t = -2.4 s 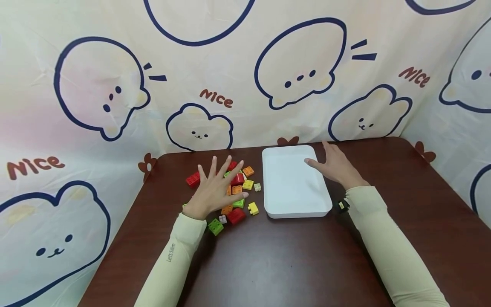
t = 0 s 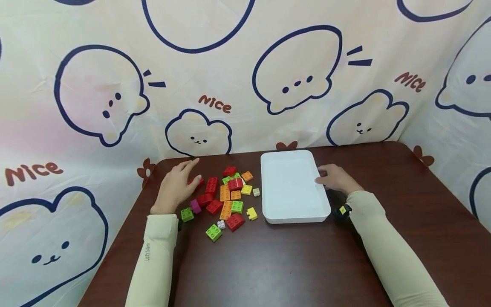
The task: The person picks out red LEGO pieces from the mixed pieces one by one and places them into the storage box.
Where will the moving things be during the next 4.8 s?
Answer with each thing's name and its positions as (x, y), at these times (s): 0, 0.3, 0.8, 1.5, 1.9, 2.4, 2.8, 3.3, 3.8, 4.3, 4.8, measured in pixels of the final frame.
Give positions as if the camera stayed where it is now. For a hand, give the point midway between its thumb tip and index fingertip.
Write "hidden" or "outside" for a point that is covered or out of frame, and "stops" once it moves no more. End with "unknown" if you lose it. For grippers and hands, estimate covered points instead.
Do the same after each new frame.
long red LEGO brick: (199, 182) (199, 182) (196, 183) (193, 187) (193, 189) (192, 184) (198, 178) (203, 173) (216, 167) (236, 166) (253, 159)
left hand: (194, 169) (192, 178) (192, 185) (189, 188) (189, 189) (188, 183) (196, 177) (201, 170) (213, 166) (230, 166) (245, 161)

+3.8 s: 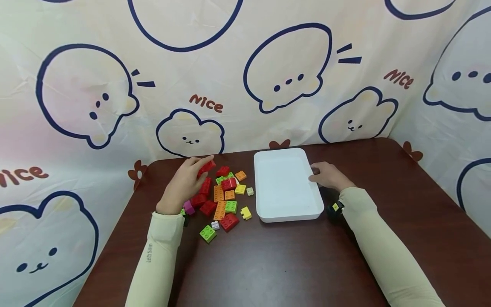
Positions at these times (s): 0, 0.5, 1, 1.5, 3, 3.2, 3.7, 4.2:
long red LEGO brick: (206, 168) (224, 166) (241, 158) (258, 154) (292, 154) (293, 155) (295, 157) (295, 159)
left hand: (205, 166) (223, 166) (238, 160) (255, 157) (287, 157) (288, 158) stops

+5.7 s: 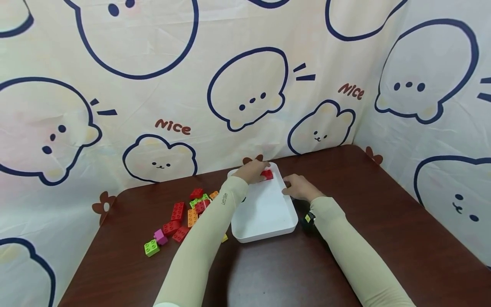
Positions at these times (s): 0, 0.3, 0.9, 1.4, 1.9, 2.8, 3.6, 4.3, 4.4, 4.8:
small red LEGO brick: hidden hidden hidden (198, 192) (198, 192) (198, 192) (198, 192) (196, 186) (197, 185) (204, 178)
left hand: (263, 175) (261, 169) (243, 163) (221, 165) (206, 172) (197, 189) (195, 195) (197, 188) (198, 187) (205, 181)

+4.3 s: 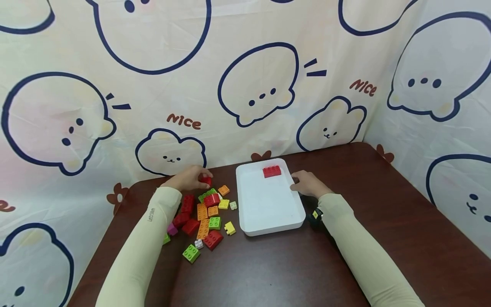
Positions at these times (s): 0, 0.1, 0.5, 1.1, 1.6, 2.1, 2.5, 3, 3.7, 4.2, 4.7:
small red LEGO brick: (206, 181) (206, 179) (213, 172) (229, 169) (241, 167) (247, 169) (252, 169) (256, 170) (255, 174) stops
left hand: (206, 183) (207, 181) (214, 176) (229, 171) (241, 170) (248, 173) (252, 173) stops

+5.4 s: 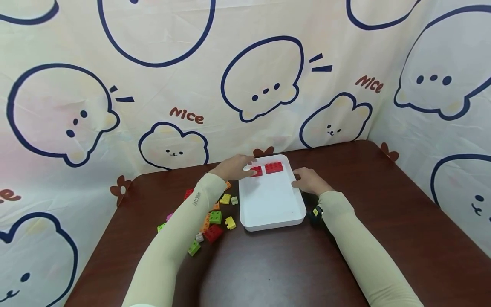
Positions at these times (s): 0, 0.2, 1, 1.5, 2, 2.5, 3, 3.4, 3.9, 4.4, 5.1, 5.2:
small red LEGO brick: (215, 196) (215, 196) (215, 196) (214, 195) (213, 194) (213, 194) (213, 190) (217, 186) (230, 179) (249, 174) (269, 173) (271, 174)
left hand: (252, 169) (247, 171) (231, 180) (219, 189) (212, 195) (211, 196) (211, 194) (216, 189) (229, 182) (248, 176) (267, 176) (269, 176)

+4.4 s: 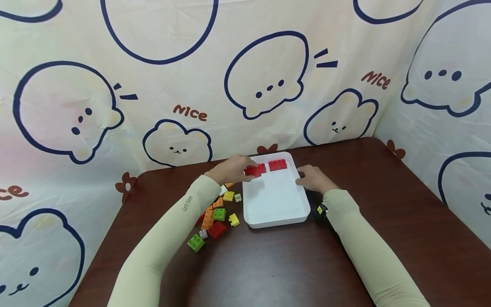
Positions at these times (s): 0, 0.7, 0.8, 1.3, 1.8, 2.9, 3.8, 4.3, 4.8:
small red LEGO brick: (252, 171) (272, 171) (275, 172) (281, 172) (284, 172) stops
left hand: (251, 174) (271, 174) (273, 174) (279, 175) (282, 175) (284, 175) (267, 163) (250, 165) (228, 165)

